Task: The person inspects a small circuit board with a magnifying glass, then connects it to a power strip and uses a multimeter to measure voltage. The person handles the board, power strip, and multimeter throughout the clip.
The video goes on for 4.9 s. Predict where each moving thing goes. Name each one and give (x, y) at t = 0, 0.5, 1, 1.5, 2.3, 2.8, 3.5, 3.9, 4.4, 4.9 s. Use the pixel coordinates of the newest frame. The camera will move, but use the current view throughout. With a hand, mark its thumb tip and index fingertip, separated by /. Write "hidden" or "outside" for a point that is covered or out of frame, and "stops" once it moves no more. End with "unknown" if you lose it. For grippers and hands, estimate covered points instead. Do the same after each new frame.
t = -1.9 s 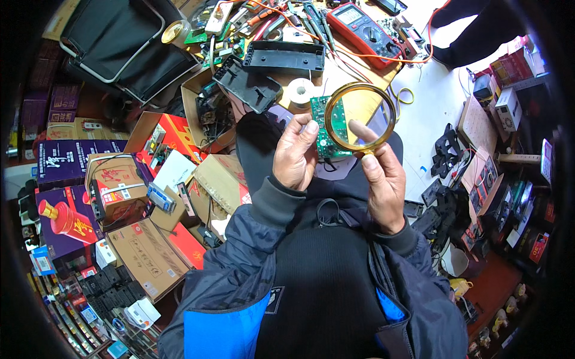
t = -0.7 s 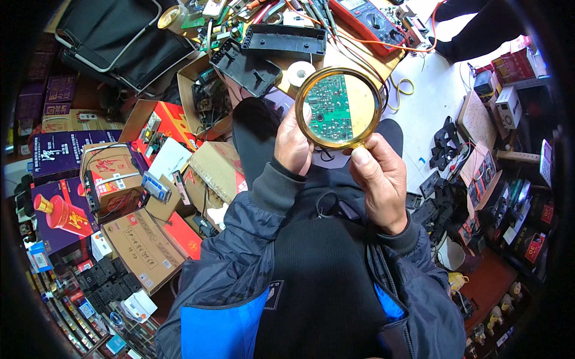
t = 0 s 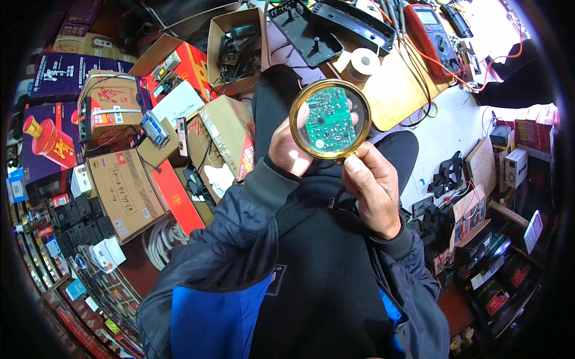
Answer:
small green circuit board: (329, 119) (305, 113) (313, 118) (316, 119) (314, 119) (313, 118) (313, 119) (313, 123) (315, 125) (318, 123)
gold-rimmed magnifying glass: (330, 119) (307, 109) (317, 114) (320, 112) stops
left hand: (310, 108)/(336, 98) (288, 114)/(306, 103) (294, 117)/(316, 106) (295, 117)/(320, 106) (304, 121)/(318, 104) (315, 122)/(312, 95) (293, 108)/(312, 104) (291, 113)/(317, 110) (298, 119)/(318, 112) (306, 120)/(321, 102)
right hand: (349, 162)/(340, 157) (329, 148)/(319, 148) (339, 148)/(330, 150) (342, 148)/(332, 149) (342, 148)/(333, 151) (343, 148)/(332, 148) (341, 147)/(332, 150) (340, 150)/(333, 148) (340, 154)/(331, 149) (343, 150)/(333, 149)

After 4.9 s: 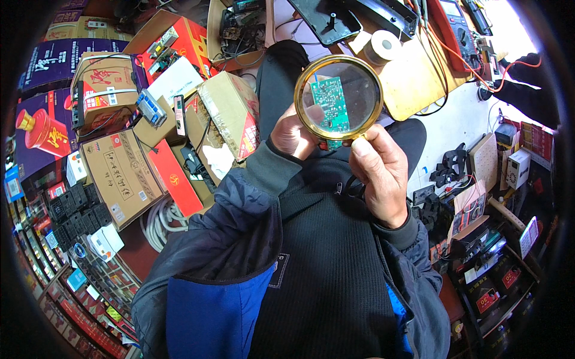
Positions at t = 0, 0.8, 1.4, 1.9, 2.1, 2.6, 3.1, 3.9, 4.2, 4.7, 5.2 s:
small green circuit board: (331, 107) (324, 111) (323, 122) (322, 119) (325, 119) (325, 115) (326, 118) (322, 123) (321, 122) (323, 121) (327, 121)
gold-rimmed magnifying glass: (339, 98) (331, 109) (337, 118) (342, 115) (344, 115) (351, 119) stops
left hand: (318, 104)/(333, 84) (300, 93)/(328, 86) (316, 92)/(330, 89) (318, 90)/(332, 87) (328, 91)/(345, 79) (340, 92)/(357, 81) (337, 94)/(346, 75) (338, 100)/(349, 74) (320, 100)/(333, 79) (320, 100)/(332, 80) (322, 103)/(329, 85)
right hand: (359, 141)/(347, 139) (352, 154)/(344, 147) (359, 176)/(353, 165) (365, 177)/(356, 162) (366, 178)/(358, 163) (371, 187)/(363, 167) (371, 182)/(361, 162) (370, 185)/(361, 164) (370, 185)/(362, 165) (372, 184)/(364, 164) (373, 181)/(363, 162)

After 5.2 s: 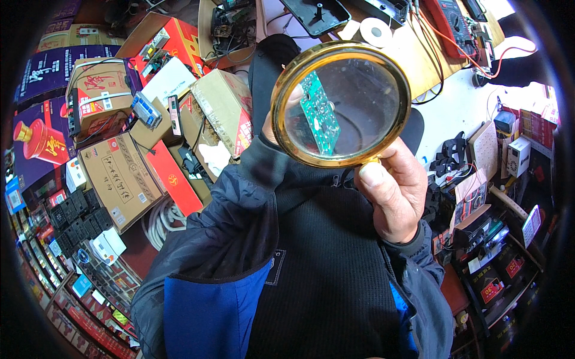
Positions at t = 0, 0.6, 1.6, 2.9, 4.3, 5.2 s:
small green circuit board: (319, 113) (319, 114) (334, 92) (387, 84) (387, 68) (429, 63)
gold-rimmed magnifying glass: (341, 104) (340, 106) (417, 70) (409, 50) stops
black power cord: hidden hidden (354, 131) (354, 131) (354, 131) (385, 133)
left hand: (313, 95)/(320, 77) (315, 92)/(321, 73) (329, 99)/(323, 60) (398, 106)/(403, 54) (363, 43)/(357, 35) (389, 117)/(393, 89)
right hand: (366, 172)/(354, 153) (365, 174)/(354, 154) (417, 94)/(412, 104) (488, 115)/(486, 102) (411, 103)/(375, 78) (438, 97)/(409, 76)

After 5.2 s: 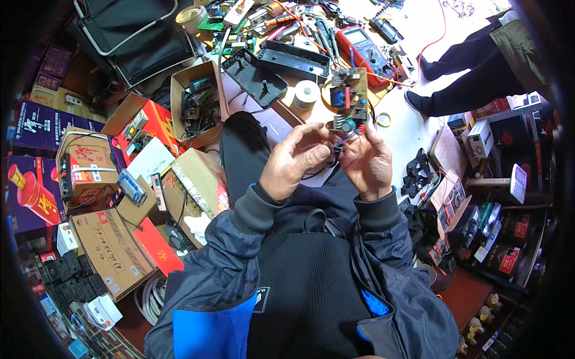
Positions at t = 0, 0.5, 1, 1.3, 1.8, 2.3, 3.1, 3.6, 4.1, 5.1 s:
small green circuit board: (349, 99) (251, 100) hidden (21, 152) (75, 110) (160, 37) outside (533, 109) (516, 169) (499, 219)
black power cord: (331, 163) (288, 167) (231, 168) (259, 172) (297, 160) (350, 121) (492, 97) (522, 205) (489, 119) (400, 166)
left hand: (325, 148)/(328, 129) (265, 124)/(274, 106) unknown
right hand: (366, 121)/(340, 115) (293, 180)/(298, 135) (332, 181)/(332, 177) (389, 171)/(391, 168) (432, 202)/(422, 212) (484, 175)/(483, 172) (546, 148)/(529, 112) (537, 233)/(533, 206) (484, 224)/(481, 222) (455, 158)/(456, 158)

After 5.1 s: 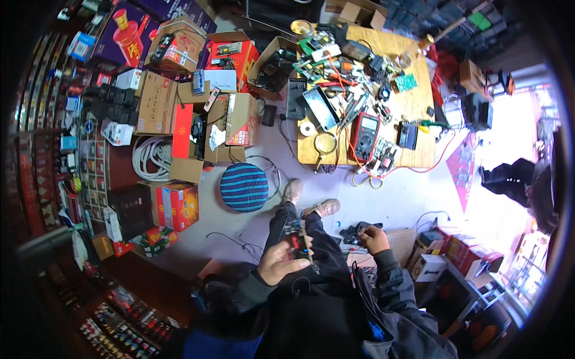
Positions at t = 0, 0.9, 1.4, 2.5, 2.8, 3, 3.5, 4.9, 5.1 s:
small green circuit board: (297, 244) (217, 178) (214, 157) (217, 156) (215, 158) (202, 161) (189, 187) (543, 174) (547, 164)
white power strip: (326, 53) (326, 53) (326, 53) (334, 56) (274, 61) (249, 106) (357, 245) hidden hidden
black power cord: (277, 180) (239, 124) (233, 127) (232, 122) (223, 116) (223, 119) (225, 205) (548, 155) (549, 156)
orange power cord: (361, 163) (361, 163) (346, 143) (308, 50) (308, 50) (308, 50) (308, 50) hidden hidden
left hand: (305, 263)/(309, 240) (220, 184)/(226, 177) (213, 162)/(223, 160) (217, 161)/(226, 157) (217, 166)/(225, 158) (204, 170)/(213, 162) (191, 205)/(204, 185) (544, 193)/(536, 171) (548, 180)/(541, 165)
right hand: (360, 235)/(361, 236) (331, 61)/(333, 62) (354, 64)/(357, 65) (324, 62)/(332, 74) (274, 85)/(276, 84) (250, 137)/(254, 128) (340, 259)/(343, 247) unknown

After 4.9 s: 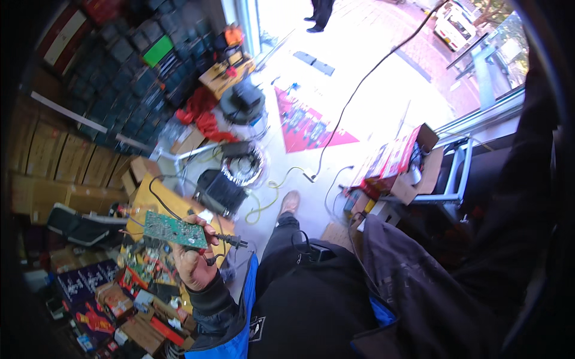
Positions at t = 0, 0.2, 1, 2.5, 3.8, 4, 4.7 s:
small green circuit board: (175, 230) (221, 102) outside outside (292, 26) (291, 27) (293, 22)
white power strip: hidden hidden outside (362, 5) (309, 20) (309, 22) (305, 27)
black power cord: (166, 180) (211, 108) outside (333, 5) (277, 34) (275, 36) (296, 33)
left hand: (191, 253)/(191, 214) (223, 156)/(223, 136) (353, 2)/(347, 3) (337, 7)/(335, 10) (294, 30)/(291, 33) (293, 31)/(289, 34) (300, 37)/(297, 37)

